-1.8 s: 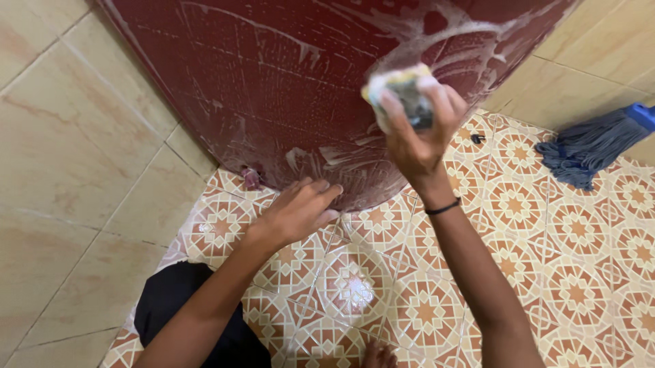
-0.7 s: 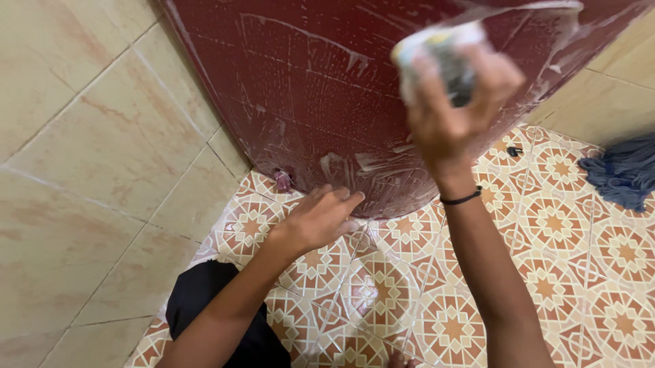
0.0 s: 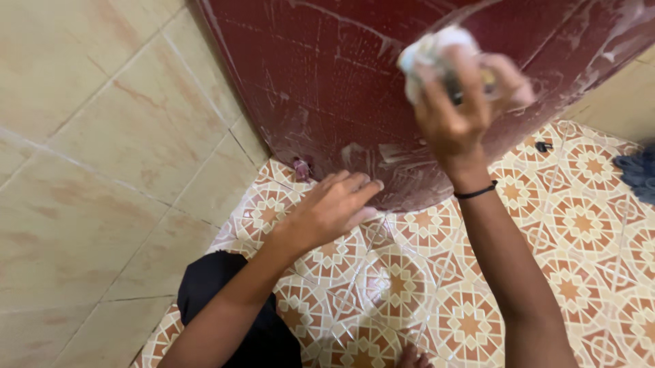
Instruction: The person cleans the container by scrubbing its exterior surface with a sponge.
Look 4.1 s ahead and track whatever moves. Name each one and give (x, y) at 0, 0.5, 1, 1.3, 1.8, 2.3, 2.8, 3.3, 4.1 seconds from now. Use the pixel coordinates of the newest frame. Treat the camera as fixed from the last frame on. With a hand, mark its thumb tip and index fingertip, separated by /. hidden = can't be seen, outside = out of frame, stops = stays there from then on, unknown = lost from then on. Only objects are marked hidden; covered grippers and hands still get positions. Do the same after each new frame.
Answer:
yellow and green sponge: (442, 63) (464, 91) (394, 136) (414, 65) (386, 98) (342, 110) (326, 53) (356, 25) (298, 31)
left hand: (376, 214)/(378, 183) (371, 214)/(375, 184) (365, 214)/(371, 184) (363, 218)/(370, 187) (355, 221)/(362, 187) (334, 221)/(340, 184) (318, 224)/(323, 187) (308, 224)/(309, 189) (305, 224)/(308, 184)
right hand: (414, 73)/(422, 70) (432, 97)/(437, 96) (386, 146)/(385, 143) (393, 85)/(390, 77) (376, 108)/(375, 105) (341, 118)/(335, 113) (319, 63)/(319, 62) (336, 36)/(333, 32) (295, 41)/(292, 40)

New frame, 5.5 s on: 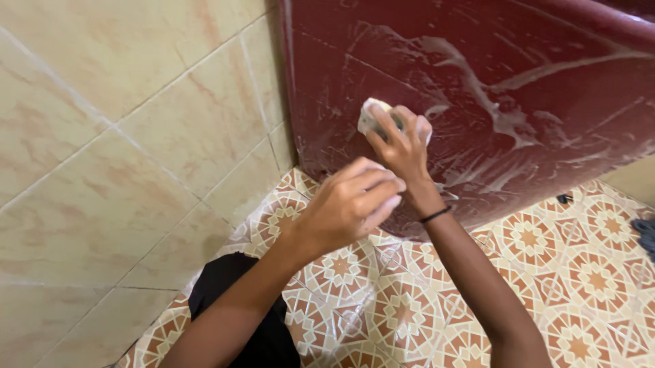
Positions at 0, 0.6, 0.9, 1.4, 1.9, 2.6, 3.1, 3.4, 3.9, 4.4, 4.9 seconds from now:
yellow and green sponge: (378, 118) (406, 141) (487, 150) (436, 174) (396, 113) (364, 101) (445, 148) (451, 142) (434, 131) (371, 132) (427, 133)
left hand: (396, 201)/(399, 187) (404, 171)/(406, 139) (421, 182)/(426, 158) (424, 192)/(427, 176) (394, 210)/(397, 194) (374, 215)/(375, 196) (400, 224)/(403, 206) (414, 229)/(419, 211) (413, 232)/(418, 212) (403, 234)/(407, 213) (410, 247)/(418, 227)
right hand: (374, 135)/(370, 129) (404, 157)/(402, 147) (463, 159)/(471, 155) (434, 184)/(431, 178) (398, 123)/(394, 119) (366, 116)/(366, 110) (451, 155)/(448, 136) (463, 150)/(462, 122) (455, 139)/(442, 114) (383, 137)/(371, 118) (433, 148)/(427, 138)

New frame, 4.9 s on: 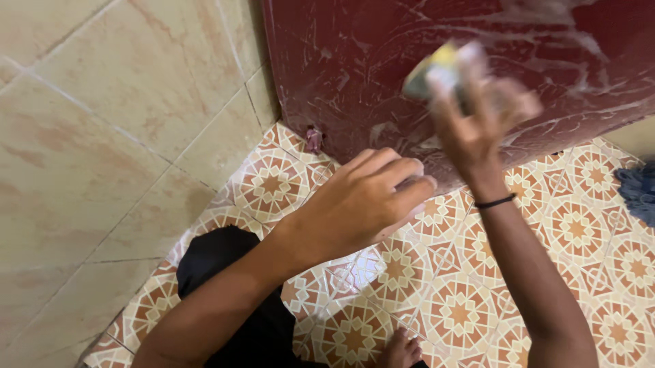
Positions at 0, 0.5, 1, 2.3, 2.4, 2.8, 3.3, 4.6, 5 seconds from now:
yellow and green sponge: (436, 74) (362, 101) (466, 9) outside outside (339, 103) (441, 35) (356, 60) (345, 75)
left hand: (418, 208)/(429, 186) (404, 205)/(417, 182) (401, 212)/(416, 193) (338, 230)/(351, 193) (339, 229)/(350, 192) (352, 220)/(362, 177) (380, 212)/(390, 174) (370, 201)/(382, 171) (365, 204)/(386, 179)
right hand: (441, 91)/(436, 79) (371, 120)/(366, 109) (434, 20)/outside (354, 20)/(353, 26) (370, 5)/outside (352, 126)/(344, 114) (433, 54)/(426, 49) (349, 98)/(336, 83) (341, 108)/(331, 99)

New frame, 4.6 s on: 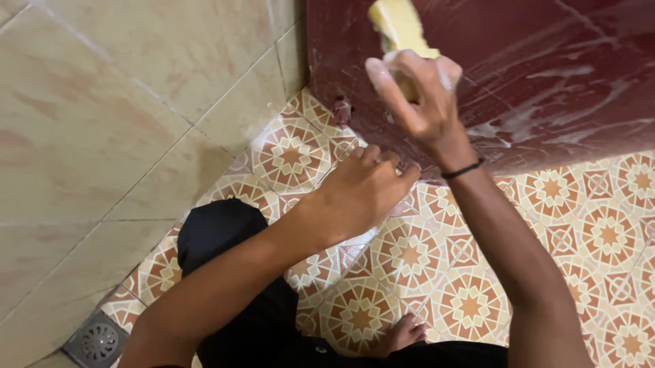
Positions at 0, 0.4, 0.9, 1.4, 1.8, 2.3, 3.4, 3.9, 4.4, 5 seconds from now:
yellow and green sponge: (401, 36) (382, 52) (369, 97) (512, 10) (388, 42) outside outside outside outside outside
left hand: (393, 194)/(411, 164) (388, 198)/(414, 173) (395, 220)/(417, 186) (382, 213)/(415, 185) (387, 229)/(423, 187) (397, 239)/(427, 193) (472, 192)/(489, 171) (474, 209)/(488, 191) (463, 212)/(475, 191) (504, 231)/(519, 213)
right hand: (386, 79)/(375, 60) (372, 89)/(362, 78) (362, 124)/(358, 112) (449, 32)/outside (396, 79)/(383, 64) (447, 26)/outside (585, 80)/(652, 39) (560, 0)/outside outside outside

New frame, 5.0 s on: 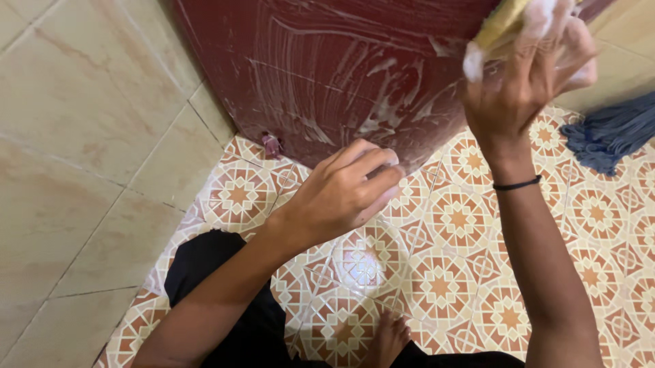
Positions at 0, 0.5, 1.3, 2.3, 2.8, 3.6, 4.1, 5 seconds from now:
yellow and green sponge: (509, 25) (363, 134) (328, 127) (282, 106) (230, 53) (216, 66) (215, 21) (379, 38)
left hand: (395, 192)/(399, 173) (386, 184)/(391, 168) (339, 188)/(342, 158) (288, 222)/(272, 191) (278, 229)/(270, 182) (265, 241)/(254, 195) (276, 234)/(269, 187) (365, 140)/(367, 121)
right hand: (480, 48)/(534, 7) (373, 158)/(361, 136) (343, 149)/(327, 133) (296, 123)/(280, 108) (252, 79)/(230, 62) (233, 83)/(217, 72) (240, 58)/(207, 28) (368, 90)/(386, 55)

